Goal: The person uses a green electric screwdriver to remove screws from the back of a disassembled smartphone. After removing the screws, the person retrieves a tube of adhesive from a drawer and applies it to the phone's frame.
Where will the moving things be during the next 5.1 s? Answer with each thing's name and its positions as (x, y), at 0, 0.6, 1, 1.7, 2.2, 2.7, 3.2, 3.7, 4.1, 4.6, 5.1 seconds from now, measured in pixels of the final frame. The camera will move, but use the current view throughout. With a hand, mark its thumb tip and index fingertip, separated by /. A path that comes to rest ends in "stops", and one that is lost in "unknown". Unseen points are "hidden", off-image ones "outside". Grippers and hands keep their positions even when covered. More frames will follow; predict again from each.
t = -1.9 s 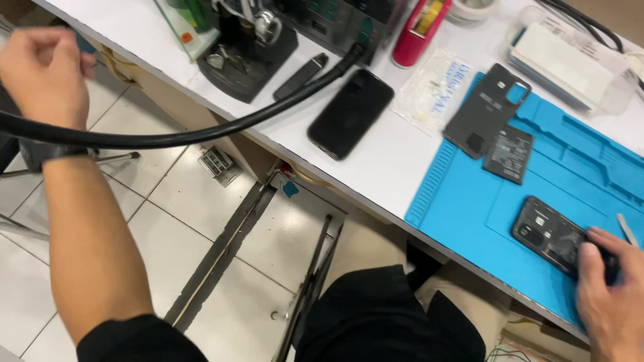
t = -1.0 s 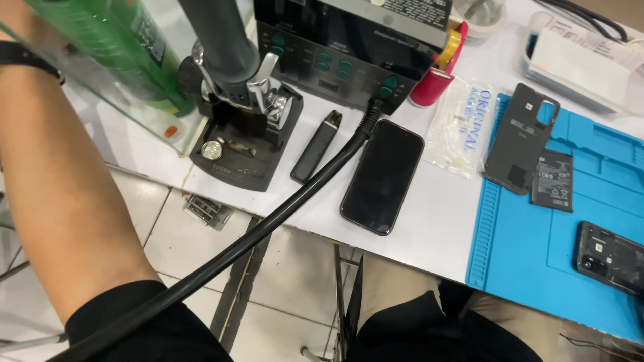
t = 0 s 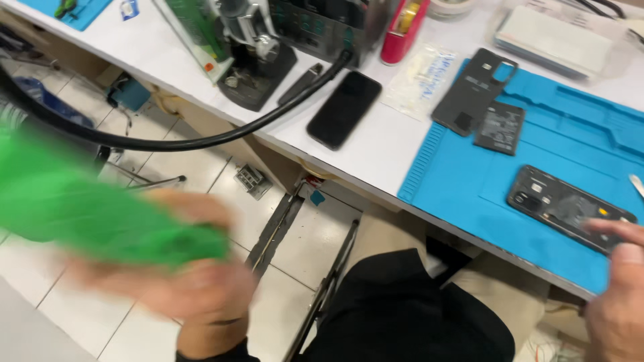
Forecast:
green electric screwdriver: (86, 211) (543, 227) (568, 275) (509, 306) (605, 240) (596, 224) (596, 252) (628, 245) (629, 244) (626, 241) (616, 224)
left hand: (207, 251)/(153, 238) (544, 273)/(501, 208) (557, 206)/(551, 191) (355, 241)/(355, 276) (448, 227)/(447, 206) (458, 206)/(481, 146) (422, 206)/(446, 169) (429, 205)/(450, 175) stops

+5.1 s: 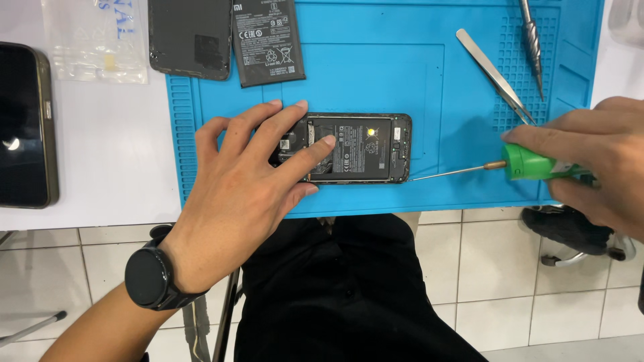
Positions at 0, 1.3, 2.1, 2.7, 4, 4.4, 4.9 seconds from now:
green electric screwdriver: (535, 164) (508, 149) (515, 157) (521, 161) (503, 176) (489, 167) (493, 165)
right hand: (548, 185)/(505, 132) (525, 167)/(484, 124) (523, 177)/(491, 130) (529, 177)/(497, 133) (512, 201)/(483, 149) (497, 188)/(469, 141) (498, 183)/(466, 136)

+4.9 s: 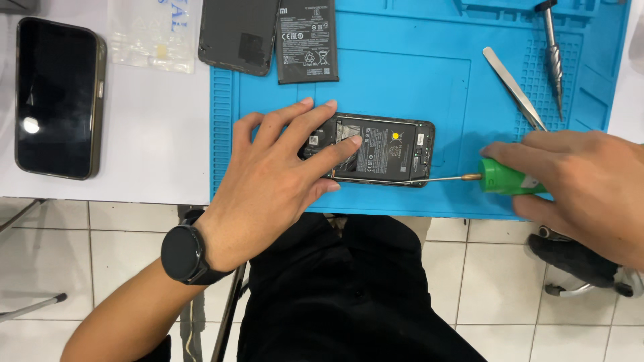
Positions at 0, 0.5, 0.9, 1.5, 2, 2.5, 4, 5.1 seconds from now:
green electric screwdriver: (510, 178) (491, 176) (485, 191) (483, 247) (512, 203) (506, 198) (486, 179) (469, 174)
left hand: (334, 186)/(354, 142) (333, 185)/(352, 142) (332, 184)/(350, 142) (355, 242)/(347, 249) (304, 256)/(295, 280) (235, 223)/(229, 236) (322, 178)/(337, 148) (315, 170)/(341, 145)
right hand: (514, 196)/(486, 148) (497, 198)/(472, 148) (496, 210)/(460, 156) (483, 269)/(440, 217) (508, 226)/(485, 165) (508, 218)/(480, 161) (493, 198)/(465, 147) (479, 194)/(449, 144)

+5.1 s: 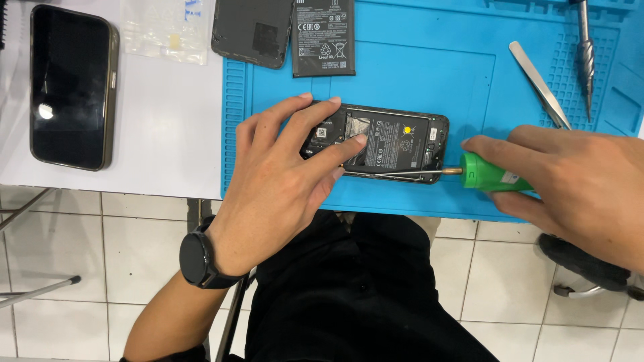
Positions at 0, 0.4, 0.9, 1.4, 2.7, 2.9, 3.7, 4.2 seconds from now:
green electric screwdriver: (491, 174) (499, 177) (480, 172) (501, 167) (467, 273) (434, 274) (407, 283) (407, 281)
opened smartphone with exposed battery: (373, 142) (373, 142) (373, 142) (373, 142) (383, 154) (384, 156) (385, 179) (394, 184)
left hand: (332, 167)/(360, 142) (284, 162)/(359, 142) (286, 159)/(355, 144) (283, 160)/(356, 144) (357, 179)/(356, 135) (366, 187)/(360, 135) (393, 177)/(368, 160) (402, 178)/(367, 163)
right hand: (500, 195)/(471, 143) (506, 200)/(476, 146) (495, 195)/(464, 141) (510, 190)/(477, 136) (446, 290)/(439, 254) (413, 285)/(410, 253) (387, 289)/(384, 262) (388, 289)/(385, 263)

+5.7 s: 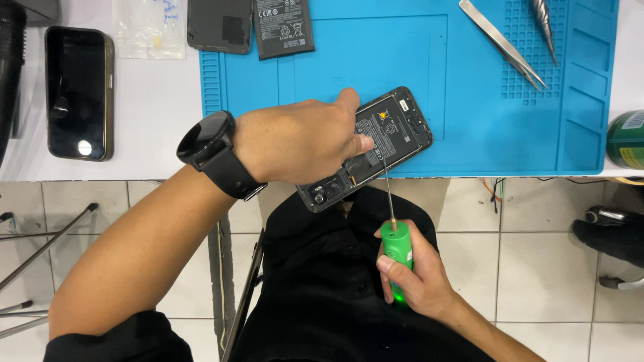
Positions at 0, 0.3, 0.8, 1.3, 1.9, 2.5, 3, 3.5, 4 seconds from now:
green electric screwdriver: (397, 251) (398, 255) (399, 258) (400, 256) (402, 253) (401, 253) (399, 255) (423, 242) (436, 238)
opened smartphone with exposed battery: (363, 150) (366, 151) (367, 151) (367, 151) (367, 150) (367, 150) (367, 150) (366, 127) (366, 123)
left hand: (369, 143)/(337, 134) (371, 144)/(338, 135) (372, 144)/(340, 138) (373, 144)/(342, 138) (372, 142)/(341, 138) (373, 142)/(342, 138) (372, 143)/(341, 136) (366, 130)/(350, 104) (370, 125)/(352, 94)
right hand: (380, 258)/(377, 239) (380, 263)/(377, 244) (382, 264)/(378, 247) (383, 263)/(379, 247) (384, 263)/(380, 246) (383, 261)/(380, 244) (384, 260)/(379, 244) (405, 244)/(401, 225) (421, 238)/(410, 216)

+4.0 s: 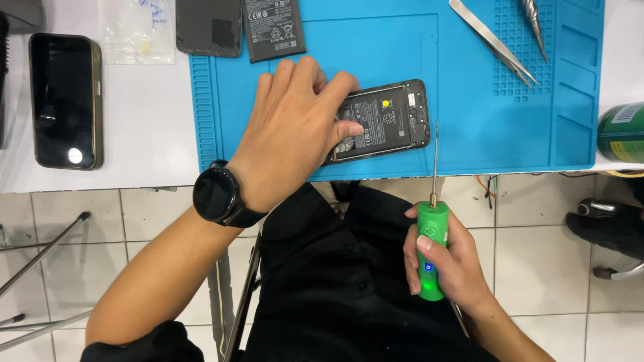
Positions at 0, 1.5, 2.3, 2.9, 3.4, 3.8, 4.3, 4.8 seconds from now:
green electric screwdriver: (433, 237) (430, 275) (424, 261) (424, 264) (422, 256) (424, 265) (422, 264) (417, 265)
opened smartphone with exposed battery: (359, 125) (344, 126) stops
left hand: (363, 127)/(344, 96) (393, 172)/(383, 176) (290, 226)/(275, 250) (430, 242)/(393, 125) (433, 229)/(390, 123) (436, 237)/(390, 124) (436, 237)/(390, 129) (432, 245)/(390, 129)
right hand: (418, 239)/(406, 217) (430, 290)/(392, 268) (420, 254)/(391, 229) (414, 250)/(400, 252) (414, 240)/(404, 246) (414, 250)/(404, 252) (414, 249)/(400, 252) (408, 256)/(393, 244)

